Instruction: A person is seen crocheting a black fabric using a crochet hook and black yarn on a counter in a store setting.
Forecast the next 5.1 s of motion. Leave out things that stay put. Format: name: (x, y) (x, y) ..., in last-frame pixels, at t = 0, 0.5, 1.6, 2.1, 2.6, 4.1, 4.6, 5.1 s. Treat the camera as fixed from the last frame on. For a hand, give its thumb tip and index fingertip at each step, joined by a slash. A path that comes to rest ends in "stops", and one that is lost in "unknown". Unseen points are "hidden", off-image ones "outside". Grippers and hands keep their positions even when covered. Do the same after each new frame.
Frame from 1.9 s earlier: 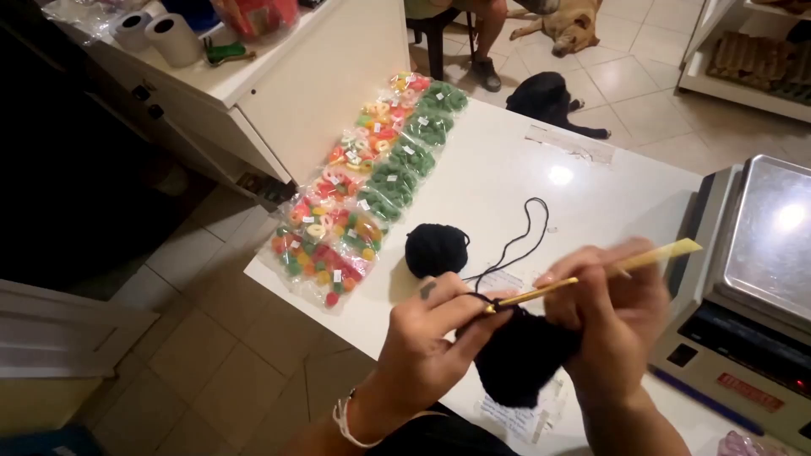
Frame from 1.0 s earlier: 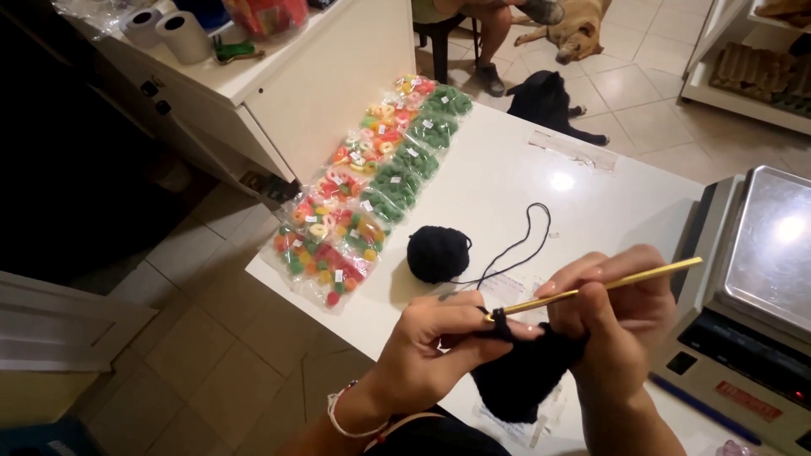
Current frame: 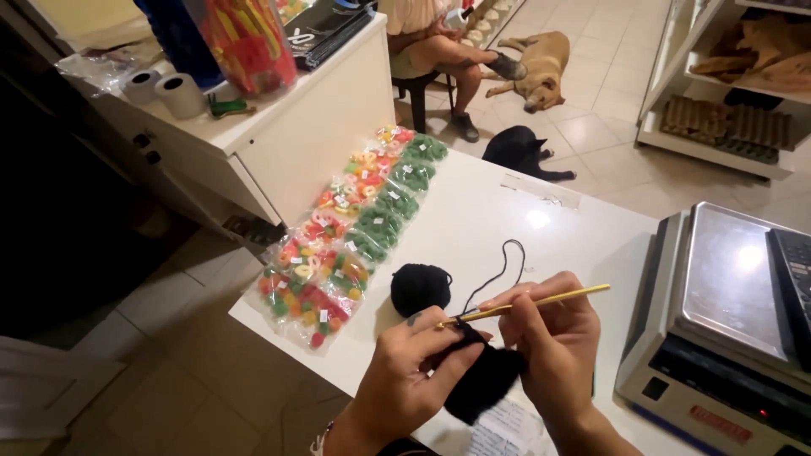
gold crochet hook: (526, 304) (488, 336) (534, 276) (533, 280) (545, 295) (468, 247) (430, 216) (500, 267)
black crocheted fabric: (484, 377) (473, 373) (505, 314) (499, 338) (475, 343) (444, 333) (434, 316) (472, 343)
left hand: (475, 345)/(480, 341) (467, 344)/(475, 325) (497, 377)/(482, 320) (497, 314)/(478, 332) (483, 292)/(488, 293) (414, 258)/(422, 285) (375, 245)/(396, 238) (457, 284)/(448, 319)
right hand: (520, 296)/(527, 311) (466, 343)/(469, 330) (522, 280)/(532, 269) (515, 284)/(527, 276) (526, 296)/(542, 289) (459, 366)/(459, 326) (492, 353)/(477, 348) (497, 267)/(471, 262)

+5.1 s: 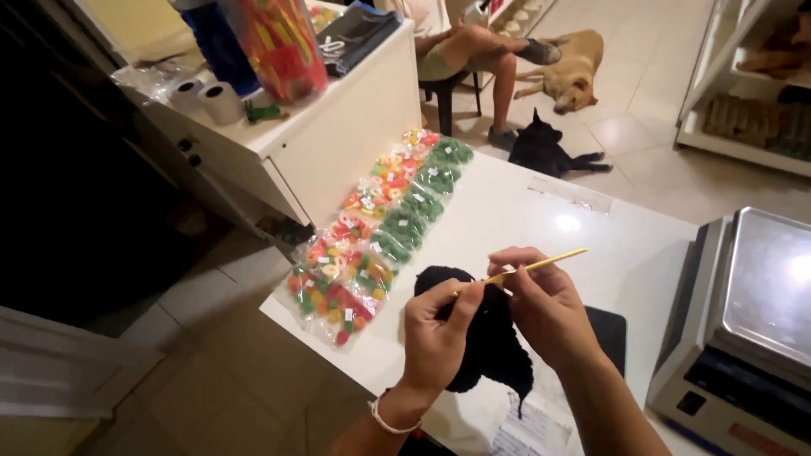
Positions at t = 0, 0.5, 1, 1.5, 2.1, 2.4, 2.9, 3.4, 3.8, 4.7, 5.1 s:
gold crochet hook: (522, 270) (566, 265) (614, 284) (568, 370) (621, 297) (588, 307) (594, 323) (581, 310) (608, 318) (578, 335) (630, 332)
black crocheted fabric: (492, 345) (508, 368) (508, 376) (504, 362) (492, 372) (488, 354) (502, 366) (482, 415) (484, 383) (494, 358) (481, 365)
left hand: (478, 285)/(468, 320) (521, 335)/(520, 320) (525, 349)/(536, 324) (515, 327)/(515, 325) (506, 327)/(512, 309) (511, 322)/(507, 295) (512, 347)/(515, 323) (495, 408)/(517, 398) (512, 355)/(515, 342) (511, 328)/(512, 309) (502, 324)/(509, 298)
right hand: (518, 270)/(493, 265) (560, 260)/(566, 254) (589, 290)/(614, 271) (519, 335)/(540, 344) (592, 297)/(625, 289) (556, 308)/(588, 303) (564, 326)/(589, 318) (574, 311)/(592, 297) (579, 316)/(615, 309) (542, 330)/(569, 324) (592, 331)/(669, 334)

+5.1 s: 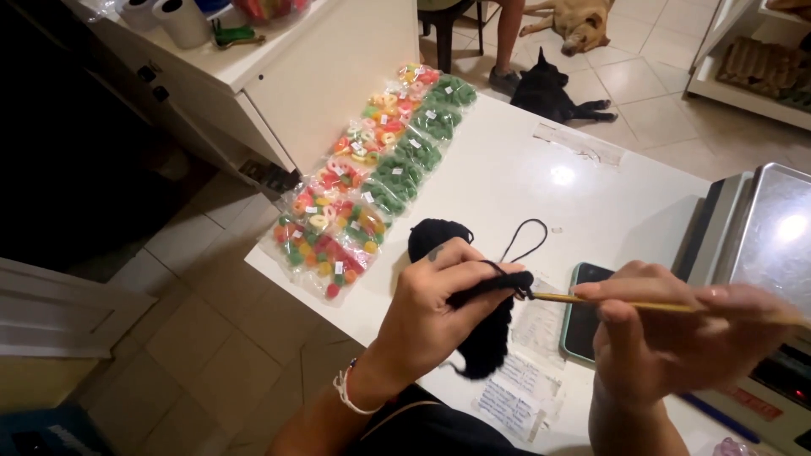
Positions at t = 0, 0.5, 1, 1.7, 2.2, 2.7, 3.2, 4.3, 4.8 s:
gold crochet hook: (659, 307) (569, 358) (610, 290) (579, 268) (637, 335) (557, 290) (592, 264) (587, 289) (569, 272)
black crocheted fabric: (487, 334) (478, 318) (489, 371) (485, 381) (489, 358) (493, 310) (475, 293) (479, 359) (469, 386)
left hand: (512, 291)/(522, 263) (505, 253)/(486, 264) (522, 358)/(543, 337) (518, 371)/(539, 360) (527, 318)/(497, 330) (513, 286)/(511, 263) (481, 265)/(489, 241) (500, 340)/(508, 332) (484, 384)/(489, 378)
right hand: (613, 302)/(708, 311) (517, 315)/(564, 348) (590, 294)/(631, 274) (563, 273)/(592, 250) (570, 321)/(634, 317) (523, 290)/(552, 289) (554, 261)/(600, 254) (562, 298)/(587, 284) (561, 276)/(575, 255)

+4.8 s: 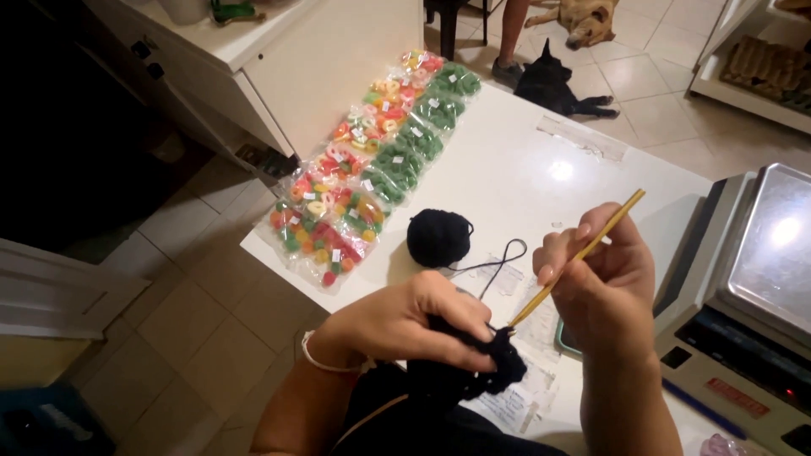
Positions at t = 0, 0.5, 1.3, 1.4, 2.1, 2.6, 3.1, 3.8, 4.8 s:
gold crochet hook: (574, 261) (584, 248) (526, 304) (552, 286) (611, 306) (587, 318) (602, 277) (627, 342) (617, 349)
black crocheted fabric: (469, 372) (487, 329) (477, 314) (492, 308) (489, 297) (497, 325) (499, 388) (481, 336) (481, 312)
left hand: (484, 371)/(489, 366) (519, 301)/(502, 294) (507, 264)/(488, 257) (506, 278)/(514, 254) (499, 272)/(501, 249) (514, 302)/(527, 261) (498, 382)/(499, 367) (516, 300)/(501, 291) (500, 267)/(485, 263)
right hand: (567, 265)/(582, 244) (566, 248)/(592, 238) (498, 277)/(518, 300) (521, 275)/(554, 289) (569, 282)/(637, 310) (538, 306)/(567, 311) (587, 285)/(621, 241) (631, 347)/(611, 330) (570, 314)/(630, 343)

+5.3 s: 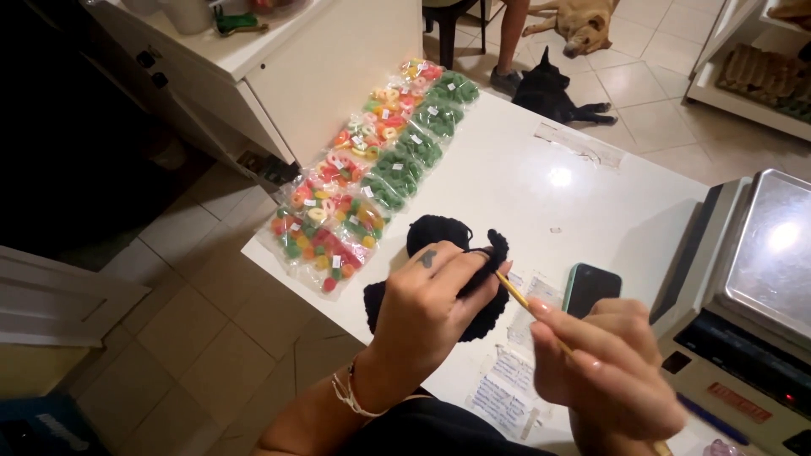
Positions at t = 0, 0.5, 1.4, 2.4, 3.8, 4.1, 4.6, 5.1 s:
gold crochet hook: (577, 360) (592, 288) (548, 338) (579, 257) (628, 271) (606, 338) (613, 304) (603, 324)
black crocheted fabric: (482, 314) (517, 306) (484, 284) (489, 370) (504, 351) (497, 342) (497, 360) (478, 333)
left hand: (507, 268)/(484, 265) (511, 279)/(529, 252) (494, 255)/(488, 231) (497, 352)/(503, 344) (479, 288)/(490, 285) (484, 290)/(493, 277) (488, 303)/(497, 290) (496, 289)/(484, 278)
right hand: (531, 326)/(574, 348) (556, 280)/(609, 287) (507, 305)/(544, 331) (578, 256)/(587, 237) (607, 274)/(607, 262) (547, 309)/(559, 304) (576, 303)/(592, 295) (560, 307)/(605, 315)

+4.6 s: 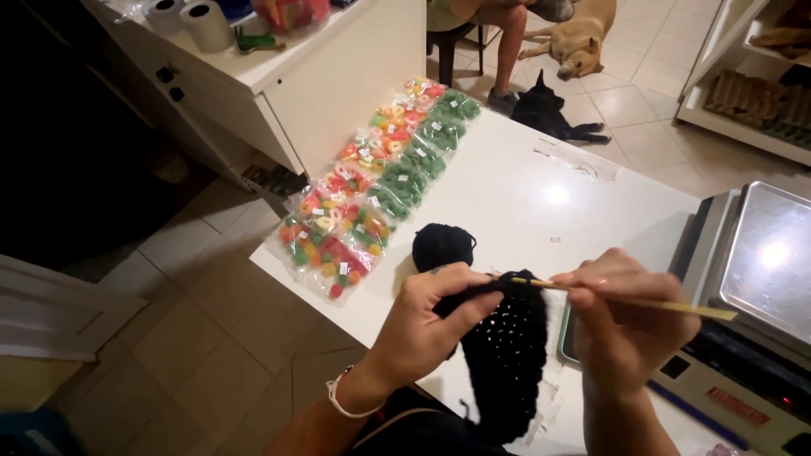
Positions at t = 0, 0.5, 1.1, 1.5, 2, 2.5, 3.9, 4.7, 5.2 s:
gold crochet hook: (613, 296) (605, 316) (613, 286) (592, 274) (630, 298) (537, 279) (578, 259) (611, 312) (568, 340)
black crocheted fabric: (504, 355) (486, 328) (514, 378) (506, 392) (501, 357) (479, 309) (497, 362) (494, 338) (493, 315)
left hand: (496, 300)/(503, 288) (503, 286)/(492, 276) (511, 359)/(522, 341) (500, 372)/(516, 355) (519, 316)/(514, 310) (500, 273)/(488, 259) (497, 343)/(494, 341) (512, 296)/(509, 286) (499, 268)/(482, 262)
right hand: (579, 297)/(594, 289) (564, 302)/(607, 307) (599, 297)/(627, 268) (593, 276)/(598, 249) (592, 285)/(649, 278) (501, 278)/(517, 271) (567, 261)/(587, 240) (594, 317)/(608, 302) (529, 318)/(568, 330)

